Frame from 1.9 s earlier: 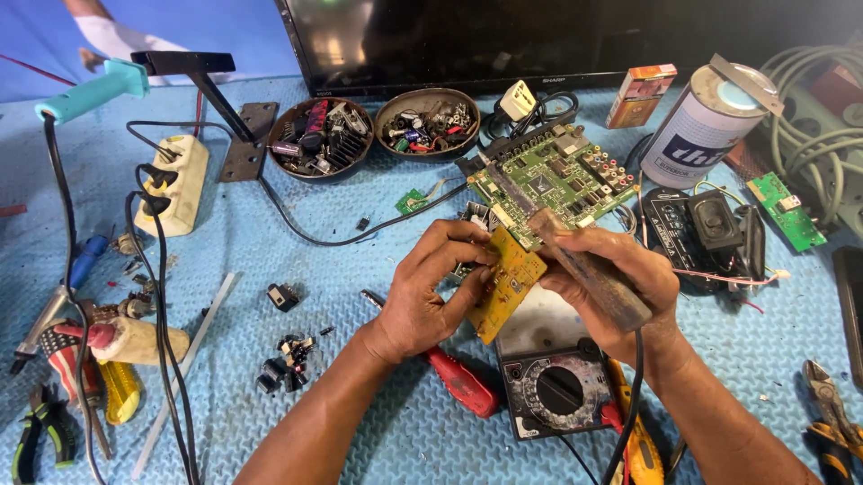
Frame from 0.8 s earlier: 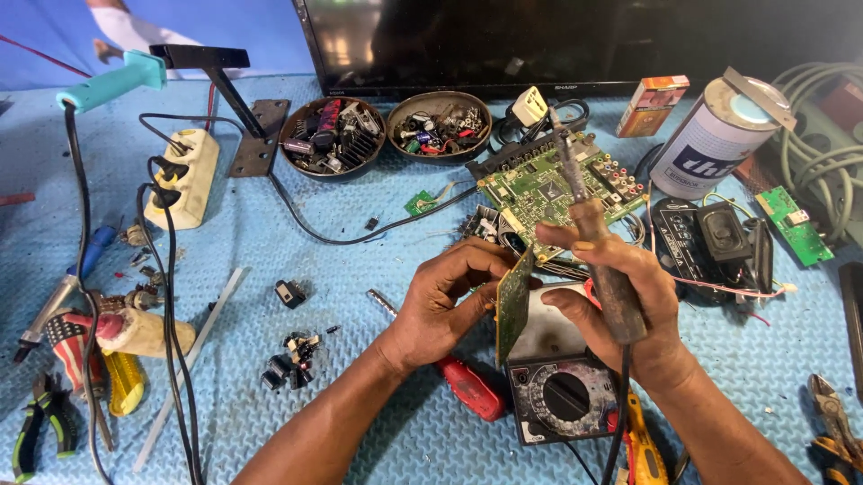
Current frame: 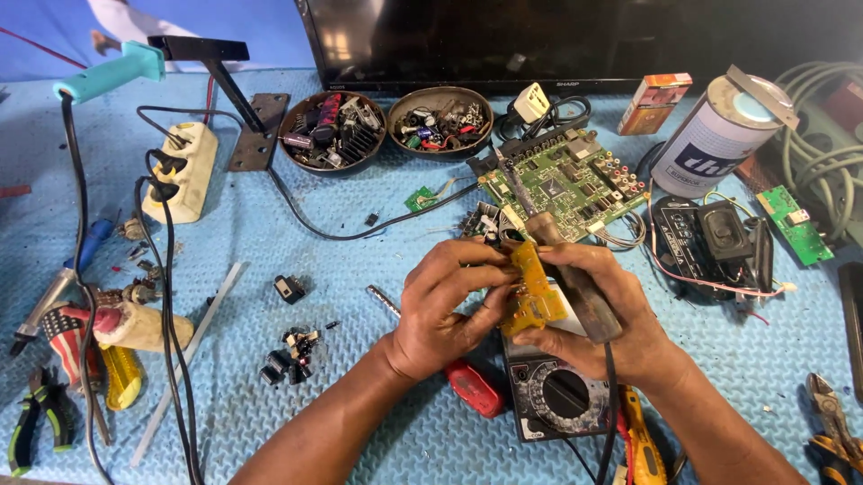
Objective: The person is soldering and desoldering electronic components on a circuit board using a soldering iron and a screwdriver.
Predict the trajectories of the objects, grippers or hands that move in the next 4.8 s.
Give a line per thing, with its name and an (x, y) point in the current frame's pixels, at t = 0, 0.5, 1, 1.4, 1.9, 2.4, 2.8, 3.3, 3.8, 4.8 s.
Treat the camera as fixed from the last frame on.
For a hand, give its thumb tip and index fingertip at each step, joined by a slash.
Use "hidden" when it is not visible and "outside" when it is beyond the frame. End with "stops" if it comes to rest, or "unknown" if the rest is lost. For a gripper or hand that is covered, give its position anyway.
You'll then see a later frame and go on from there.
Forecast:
small green and yellow circuit board: (533, 288) (535, 277) (537, 261) (536, 261) (533, 263) (529, 265) (526, 266) (527, 262) (523, 266) (469, 217)
wooden-handled soldering iron: (557, 252) (566, 241) (573, 232) (572, 234) (569, 237) (565, 237) (561, 237) (570, 235) (560, 236) (562, 283)
left hand: (507, 285)/(505, 272) (506, 281)/(507, 267) (502, 273)/(507, 264) (500, 269)/(506, 267) (500, 273)/(509, 272) (494, 273)/(506, 278) (493, 275)/(502, 287) (496, 273)/(504, 287) (491, 277)/(498, 280) (433, 225)/(449, 210)
right hand: (525, 342)/(546, 258) (529, 329)/(559, 251) (521, 303)/(553, 238) (522, 301)/(552, 239) (519, 296)/(544, 244) (512, 301)/(539, 248) (512, 304)/(537, 247) (509, 310)/(544, 243) (506, 314)/(538, 244) (567, 306)/(564, 277)

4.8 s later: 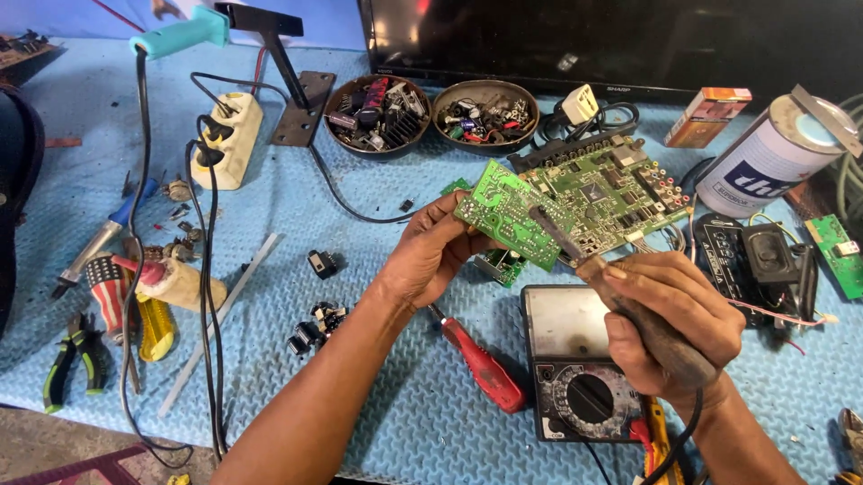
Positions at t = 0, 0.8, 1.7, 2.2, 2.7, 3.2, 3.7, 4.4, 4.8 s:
wooden-handled soldering iron: (610, 290) (594, 292) (586, 289) (583, 286) stops
right hand: (614, 313)/(611, 284) (596, 312)/(591, 282) (591, 314)/(588, 283) stops

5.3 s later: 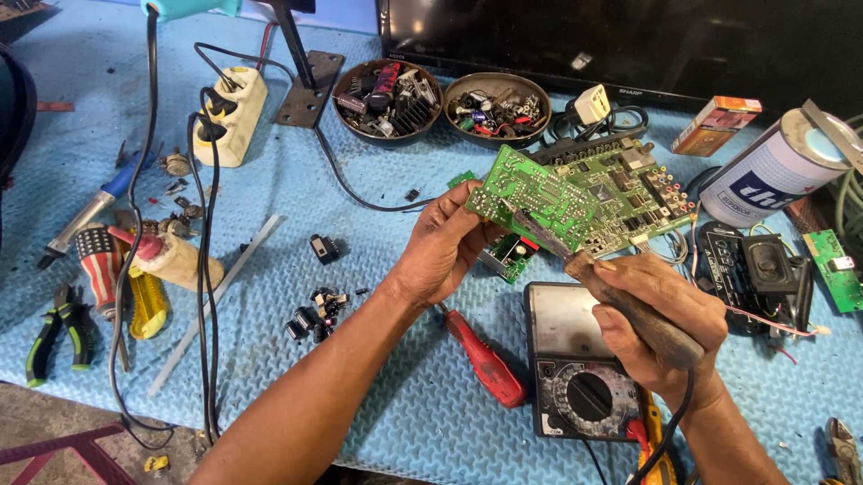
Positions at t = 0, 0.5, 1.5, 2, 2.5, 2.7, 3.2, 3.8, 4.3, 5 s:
small green and yellow circuit board: (533, 199) (530, 200) (543, 212) (536, 202) (555, 229) (558, 227) (560, 227) (563, 232) (565, 230) (566, 226)
wooden-handled soldering iron: (600, 282) (601, 283) (659, 254) (649, 265) (652, 239) (647, 238) (653, 239) (655, 237) stops
left hand: (487, 205)/(499, 201) (487, 199)/(496, 205) (497, 208)/(513, 212) (491, 209)/(500, 208) (502, 223)/(514, 225) (505, 225)/(521, 226) (507, 231)/(515, 228) (512, 245)/(533, 236) (514, 244)/(532, 238) (513, 233)/(530, 236)
right hand: (601, 309)/(603, 277) (606, 312)/(606, 277) (609, 283)/(643, 257) (599, 299)/(631, 263) (560, 290)/(629, 233) (561, 290)/(630, 235) (565, 284)/(640, 239) (575, 282)/(635, 234) (576, 280)/(642, 233) (576, 280)/(642, 231)

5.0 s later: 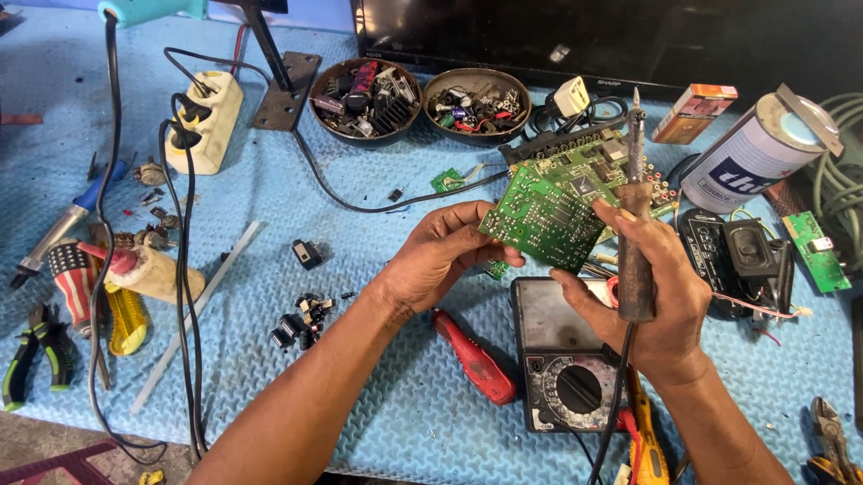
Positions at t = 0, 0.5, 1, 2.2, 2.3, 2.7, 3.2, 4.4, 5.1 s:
small green and yellow circuit board: (545, 220) (542, 219) (541, 217) (508, 192) stops
wooden-handled soldering iron: (635, 222) (635, 223) (627, 223) (578, 285) stops
left hand: (493, 230)/(510, 231) (493, 232)/(512, 235) (494, 227)/(507, 228) (461, 199)/(479, 192) stops
right hand: (557, 274)/(619, 222) (554, 269)/(617, 220) (551, 271)/(608, 218) (593, 322)/(586, 284) (589, 323)/(583, 284) (577, 316)/(573, 280) (576, 316)/(572, 275) (581, 317)/(578, 274) (584, 317)/(581, 274)

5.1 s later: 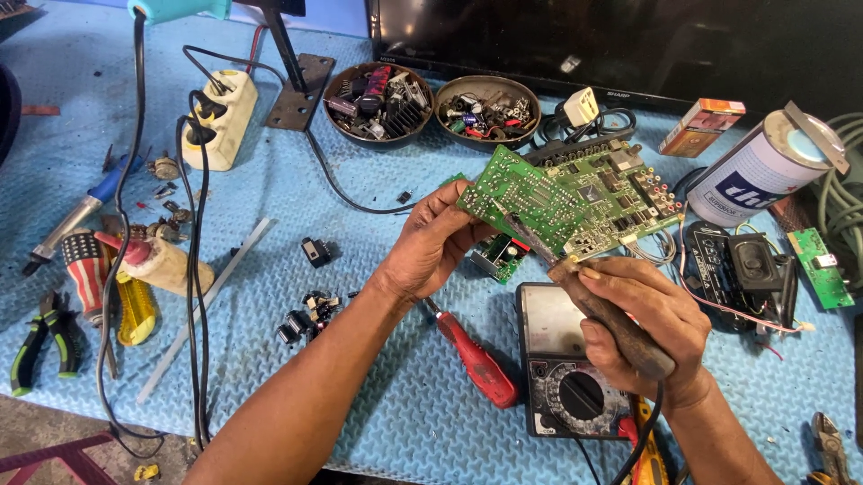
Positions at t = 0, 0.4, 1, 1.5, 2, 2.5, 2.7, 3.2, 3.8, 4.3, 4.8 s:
wooden-handled soldering iron: (581, 288) (578, 286) (582, 285) (584, 287) (586, 288) (588, 288) (585, 289) (584, 289) (587, 287) (603, 288) (603, 286)
right hand: (592, 323)/(590, 281) (591, 321)/(588, 280) (593, 322)/(590, 282) (595, 322)/(590, 282) (599, 321)/(592, 280) (599, 325)/(594, 283) (598, 326)/(591, 286) (596, 323)/(587, 284) (597, 324)/(590, 283) (611, 327)/(605, 286) (606, 323)/(602, 284)

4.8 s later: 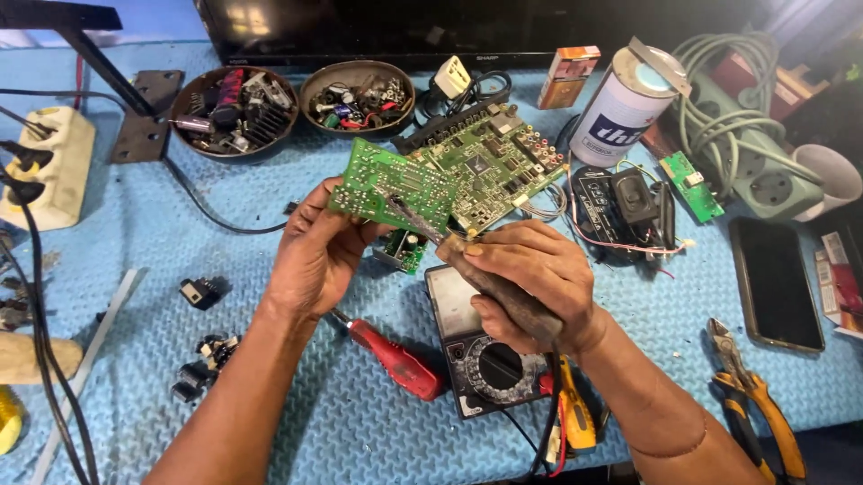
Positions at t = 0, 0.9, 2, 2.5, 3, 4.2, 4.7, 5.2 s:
small green and yellow circuit board: (394, 190) (394, 190) (399, 194) (402, 195) (402, 194) (406, 207) (417, 221) (421, 221)
wooden-handled soldering iron: (472, 264) (454, 272) (451, 268) (458, 263) (459, 263) (482, 244) (488, 224) (480, 211)
left hand: (354, 211)/(360, 189) (351, 205)/(364, 188) (352, 207)/(365, 197) (350, 209)/(364, 193) (351, 208)/(365, 194) (362, 212)/(379, 198) (370, 221)/(386, 217) (377, 226)/(394, 218)
right hand: (481, 301)/(472, 263) (463, 308)/(459, 269) (463, 304)/(457, 263) (473, 293)/(467, 256) (475, 294)/(468, 255) (482, 278)/(490, 243) (455, 278)/(471, 243) (430, 285)/(462, 219)

